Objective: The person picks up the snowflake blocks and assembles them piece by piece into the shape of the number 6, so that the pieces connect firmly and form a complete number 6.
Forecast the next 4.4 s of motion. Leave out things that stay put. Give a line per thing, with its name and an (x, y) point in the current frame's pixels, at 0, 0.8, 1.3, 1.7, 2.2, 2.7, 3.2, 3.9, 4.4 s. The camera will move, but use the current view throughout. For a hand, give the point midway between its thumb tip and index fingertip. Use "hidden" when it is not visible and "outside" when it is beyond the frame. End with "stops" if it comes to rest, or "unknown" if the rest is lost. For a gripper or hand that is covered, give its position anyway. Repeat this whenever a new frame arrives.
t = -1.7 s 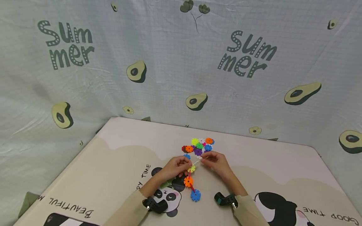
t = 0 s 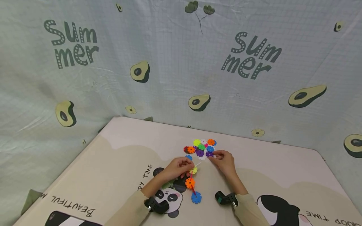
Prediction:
purple snowflake block: (210, 154) (207, 156) (207, 157) (205, 160) (204, 161) (202, 162) (201, 162) (197, 167) (196, 167)
right hand: (209, 156) (207, 154) (206, 154) (204, 157) (202, 159) (201, 161) (200, 161) (196, 164) (198, 159)

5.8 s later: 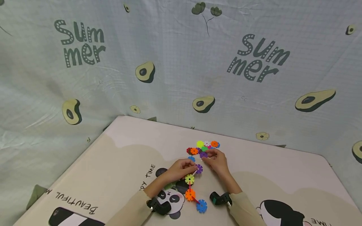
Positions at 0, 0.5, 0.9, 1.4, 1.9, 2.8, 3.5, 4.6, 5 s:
purple snowflake block: (204, 154) (203, 157) (203, 162) (204, 161) (204, 165) (203, 164) (202, 167) stops
right hand: (202, 155) (203, 156) (202, 160) (205, 161) (204, 164) (204, 164) (203, 166) (201, 160) (202, 161)

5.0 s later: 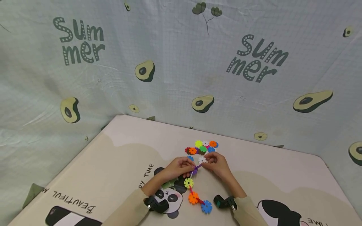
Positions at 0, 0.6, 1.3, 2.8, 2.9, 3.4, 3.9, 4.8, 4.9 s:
multicolored snowflake block chain: (189, 183) (189, 183) (189, 182) (187, 181) (187, 182) (185, 189) (183, 193) stops
purple snowflake block: (195, 170) (194, 170) (194, 170) (193, 169) (193, 170) (187, 175) (186, 179) stops
purple snowflake block: (198, 166) (199, 166) (199, 166) (197, 166) (197, 167) (192, 172) (191, 175) stops
white snowflake block: (202, 160) (206, 161) (204, 164) (202, 164) (202, 164) (198, 168) stops
right hand: (201, 161) (204, 158) (203, 160) (201, 161) (201, 161) (197, 165) (194, 163) (189, 159) (190, 160)

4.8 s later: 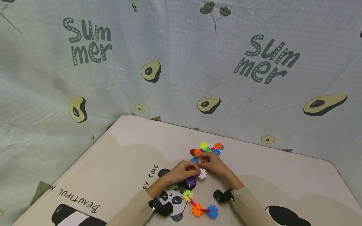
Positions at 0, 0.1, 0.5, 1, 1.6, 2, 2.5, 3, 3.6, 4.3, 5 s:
blue snowflake block: (195, 161) (195, 161) (198, 162) (200, 164) (205, 169) stops
right hand: (194, 161) (195, 162) (197, 163) (199, 164) (204, 168) (206, 168) (208, 168) (207, 170) (206, 170) (205, 168) (213, 161)

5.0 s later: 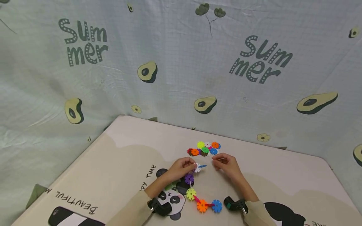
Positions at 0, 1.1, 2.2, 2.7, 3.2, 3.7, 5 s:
blue snowflake block: (213, 151) (214, 151) (213, 159) (212, 162) (210, 165) (207, 167) (204, 169)
right hand: (210, 160) (212, 151) (212, 157) (211, 159) (208, 162) (205, 164) (203, 166)

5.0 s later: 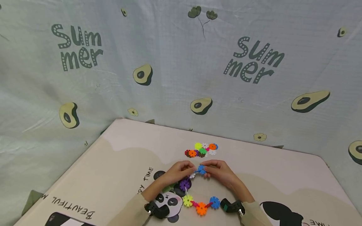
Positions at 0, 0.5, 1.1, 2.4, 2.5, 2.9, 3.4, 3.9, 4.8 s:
purple snowflake block: (185, 185) (181, 191) stops
white snowflake block: (192, 175) (187, 179) stops
blue snowflake block: (196, 171) (192, 176) (191, 176) stops
blue snowflake block: (201, 170) (198, 172) (196, 172) (195, 171) stops
green snowflake block: (203, 151) (203, 151) (203, 151) (202, 151) (202, 151) (203, 153) (203, 155) (205, 161) (203, 168)
right hand: (200, 167) (198, 169) (202, 162) (200, 150) (201, 151) (201, 153) (203, 152) (203, 158) (202, 165)

